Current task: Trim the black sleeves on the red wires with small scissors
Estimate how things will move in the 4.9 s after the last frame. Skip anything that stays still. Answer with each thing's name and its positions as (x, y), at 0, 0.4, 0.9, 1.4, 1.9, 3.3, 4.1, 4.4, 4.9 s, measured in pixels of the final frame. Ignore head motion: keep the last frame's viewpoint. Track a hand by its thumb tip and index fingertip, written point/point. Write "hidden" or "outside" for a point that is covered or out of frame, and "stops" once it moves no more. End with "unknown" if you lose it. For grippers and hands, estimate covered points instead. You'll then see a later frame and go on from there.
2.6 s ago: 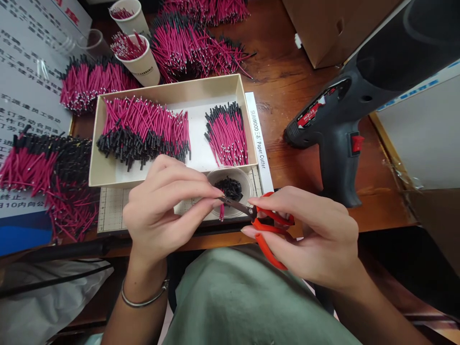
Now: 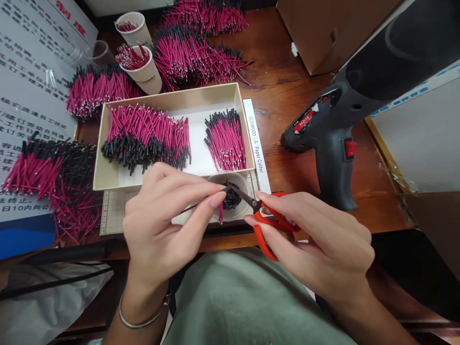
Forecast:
small red-handled scissors: (265, 214) (271, 217) (279, 205) (277, 203) (267, 221) (270, 222) (274, 220) (273, 217) (280, 227)
red wire with black sleeve: (197, 204) (188, 217) (198, 226) (199, 228) (190, 227) hidden hidden hidden hidden
left hand: (222, 184)/(226, 193) (216, 190)/(225, 206) (228, 202)/(232, 221) (227, 205)/(233, 224) (219, 202)/(227, 220) unknown
right hand: (255, 209)/(249, 206) (252, 219)/(252, 209) (238, 209)/(254, 189) (241, 203)/(255, 183) (248, 226)/(249, 219) (250, 221)/(251, 208) (270, 213)/(256, 211) (269, 216)/(256, 212) (264, 229)/(264, 234)

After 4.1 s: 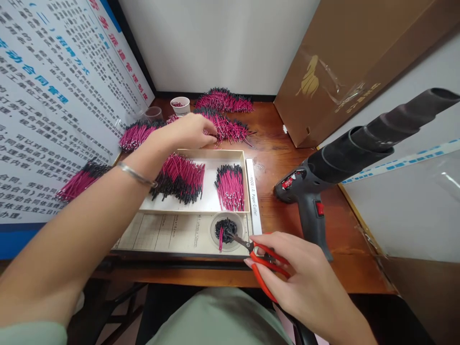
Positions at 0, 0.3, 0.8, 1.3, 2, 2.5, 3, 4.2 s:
small red-handled scissors: (259, 257) (259, 255) (263, 264) (280, 286) (289, 230) (262, 210) (275, 213) (284, 265)
left hand: (214, 145)/(212, 146) (225, 227)/(229, 230) (224, 229)/(215, 237) (233, 226)/(218, 238) (234, 229)/(233, 234) (214, 220)/(214, 231) (209, 218)/(210, 228) (216, 213)/(213, 221)
right hand: (257, 251)/(246, 247) (256, 253)/(247, 248) (251, 264)/(251, 269) (260, 286)/(258, 277) (269, 226)/(281, 220) (247, 206)/(250, 201) (260, 210)/(267, 206) (257, 247)/(255, 235)

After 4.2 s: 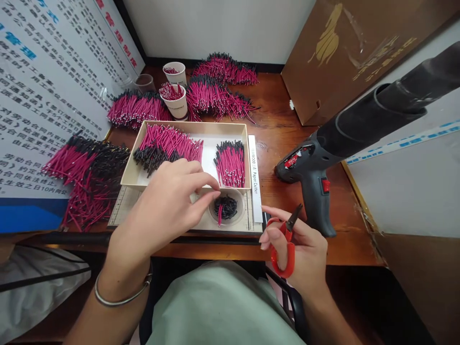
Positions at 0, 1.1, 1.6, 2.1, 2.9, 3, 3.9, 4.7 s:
small red-handled scissors: (285, 238) (286, 235) (287, 240) (286, 240) (280, 237) (280, 236) stops
left hand: (215, 188)/(213, 196) (227, 195)/(220, 211) (231, 195)/(224, 210) (231, 196)/(222, 211) (209, 159)/(214, 156) (205, 158)/(213, 155) (207, 160)/(209, 167) (205, 158)/(208, 169)
right hand: (258, 221)/(256, 210) (255, 220)/(256, 218) (257, 222)/(257, 221) (256, 223)/(256, 222) (254, 220)/(252, 221) (253, 221)/(251, 221) (249, 221)/(246, 221) (249, 221)/(247, 222)

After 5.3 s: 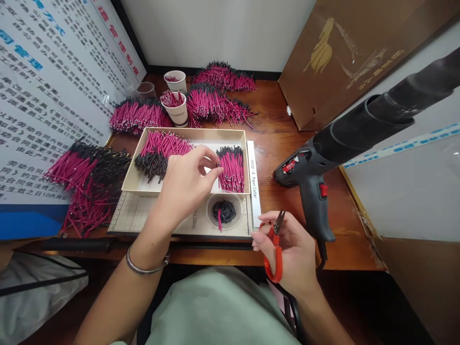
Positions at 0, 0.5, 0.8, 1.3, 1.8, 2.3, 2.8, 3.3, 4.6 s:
small red-handled scissors: (275, 241) (267, 234) (260, 233) (256, 234) (253, 233) stops
red wire with black sleeve: (213, 169) (200, 208) (208, 210) (206, 211) (208, 212) (214, 212) stops
left hand: (217, 164)/(215, 163) (215, 195)/(226, 195) (216, 203)/(230, 211) (224, 205)/(225, 209) (223, 207)/(225, 210) (223, 207)/(226, 212) (222, 205)/(227, 210) stops
right hand: (245, 227)/(253, 224) (238, 229)/(256, 223) (236, 233)/(252, 223) (235, 235)/(249, 231) (232, 237)/(245, 231) (229, 236)/(244, 231) (235, 230)/(243, 228) (231, 234)/(242, 229) (231, 233)/(243, 229)

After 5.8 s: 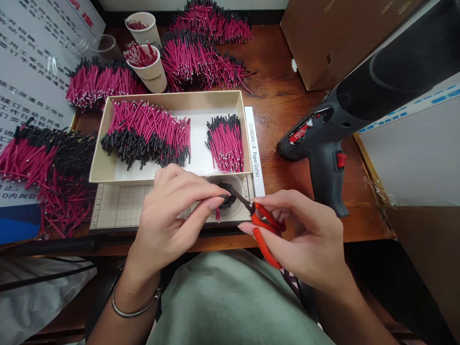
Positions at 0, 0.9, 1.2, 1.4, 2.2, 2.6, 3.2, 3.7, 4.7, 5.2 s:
small red-handled scissors: (260, 218) (258, 218) (255, 221) (254, 220) (252, 221) (256, 218) (255, 218) (254, 220) (254, 221) (271, 217)
left hand: (220, 192)/(225, 197) (220, 191)/(227, 198) (220, 190)/(227, 199) (220, 190)/(225, 199) (221, 191)/(226, 199) (219, 189)/(226, 197) (218, 193)/(226, 200) (218, 193)/(225, 200) (218, 194)/(223, 201) (211, 190)/(229, 187)
right hand: (235, 221)/(249, 214) (232, 220)/(247, 215) (227, 225)/(248, 219) (226, 224)/(245, 220) (226, 223)/(242, 219) (226, 220)/(244, 212) (231, 221)/(245, 215) (231, 221)/(247, 216) (231, 220)/(247, 218) (251, 216)/(260, 214)

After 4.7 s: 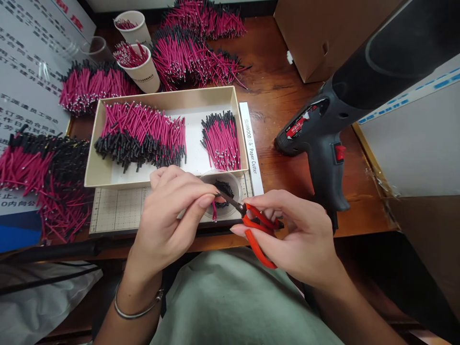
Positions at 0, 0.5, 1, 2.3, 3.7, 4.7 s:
small red-handled scissors: (251, 218) (268, 214) (275, 217) (282, 215) (283, 215) (280, 209)
red wire with black sleeve: (208, 194) (204, 189) (211, 194) (206, 211) (193, 191) (50, 84)
left hand: (212, 193)/(219, 200) (203, 189)/(224, 186) (230, 181)/(207, 198) (213, 181)/(213, 192) (220, 171)/(224, 190) (32, 61)/(96, 97)
right hand: (228, 218)/(243, 216) (248, 214)/(257, 211) (263, 213)/(265, 210) (277, 216)/(277, 219) (267, 213)/(274, 211) (259, 211)/(262, 206)

